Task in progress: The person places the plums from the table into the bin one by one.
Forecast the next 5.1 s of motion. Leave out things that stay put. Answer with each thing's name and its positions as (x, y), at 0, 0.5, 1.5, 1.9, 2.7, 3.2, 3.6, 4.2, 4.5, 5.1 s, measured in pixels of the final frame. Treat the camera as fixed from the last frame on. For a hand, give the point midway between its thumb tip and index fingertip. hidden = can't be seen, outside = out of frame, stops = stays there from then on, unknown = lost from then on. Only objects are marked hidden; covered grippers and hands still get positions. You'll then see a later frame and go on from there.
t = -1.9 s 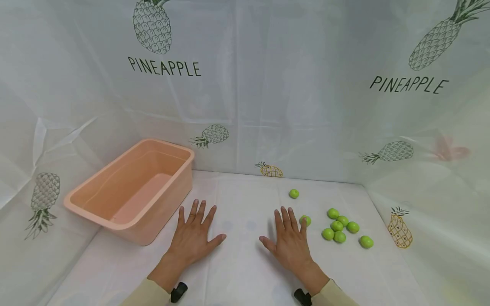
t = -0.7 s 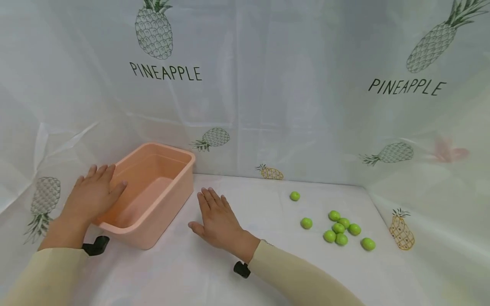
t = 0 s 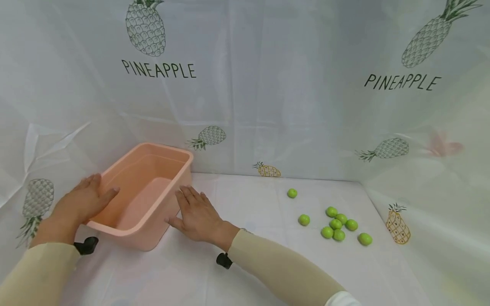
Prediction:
peach plastic bin: (138, 194) (163, 196) (225, 204) (232, 205) (233, 211) (237, 218) stops
left hand: (100, 182) (124, 190) (201, 218) (208, 204) (208, 191) (213, 200) (212, 200) (212, 188) (216, 181) (206, 198)
right hand: (169, 206) (196, 190) (245, 181) unknown

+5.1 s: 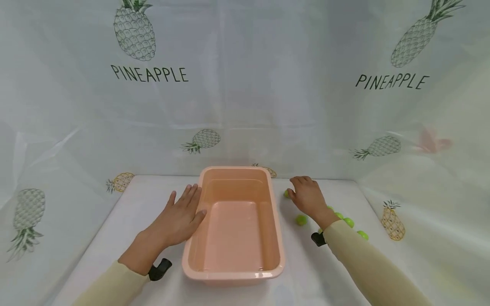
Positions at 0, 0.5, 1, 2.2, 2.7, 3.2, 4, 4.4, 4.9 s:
green plum: (287, 194) (287, 194) (284, 193) (276, 171) (241, 195) (234, 205) (222, 200) stops
right hand: (292, 188) (292, 193) (291, 195) (283, 173) (246, 197) (237, 207) (238, 208) (240, 207) (255, 190)

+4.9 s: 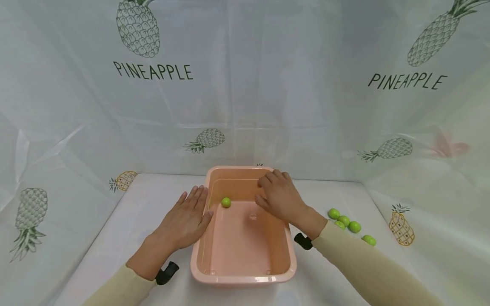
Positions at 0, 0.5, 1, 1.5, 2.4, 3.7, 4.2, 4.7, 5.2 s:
green plum: (306, 222) (306, 222) (306, 222) (305, 221) (298, 195) (240, 203) (241, 206) (241, 219) (241, 219)
right hand: (261, 192) (306, 206) (312, 225) (311, 225) (304, 198) (243, 206) (245, 208) (246, 207) (251, 196)

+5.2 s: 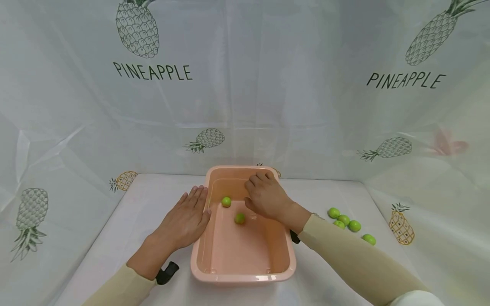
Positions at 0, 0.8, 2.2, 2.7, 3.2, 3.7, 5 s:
green plum: hidden hidden (369, 239) (366, 226) (346, 203) (310, 178) (247, 189)
right hand: (250, 195) (339, 193) (377, 244) (372, 231) (354, 205) (316, 180) (251, 191)

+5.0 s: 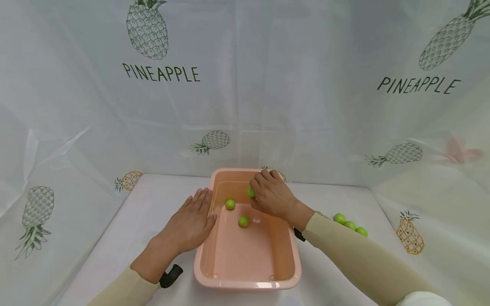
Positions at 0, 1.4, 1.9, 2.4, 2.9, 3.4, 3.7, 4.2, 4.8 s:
green plum: (252, 192) (248, 205) stops
green plum: (336, 241) (336, 241) (336, 241) (336, 241) (335, 240) (334, 240) (333, 239) (325, 233) (317, 204)
right hand: (257, 194) (271, 189) (322, 202) (341, 238) (340, 241) (339, 240) (343, 239) (336, 235) (325, 206)

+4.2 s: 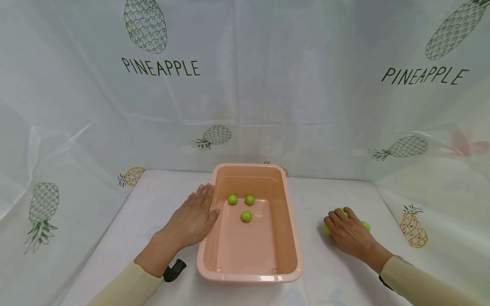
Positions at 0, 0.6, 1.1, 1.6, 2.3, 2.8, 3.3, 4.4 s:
green plum: (328, 228) (319, 199) (306, 178) (267, 185) (261, 190) (265, 202) stops
right hand: (338, 229) (327, 200) (316, 178) (276, 186) (269, 193) (269, 193) (272, 188) (360, 236)

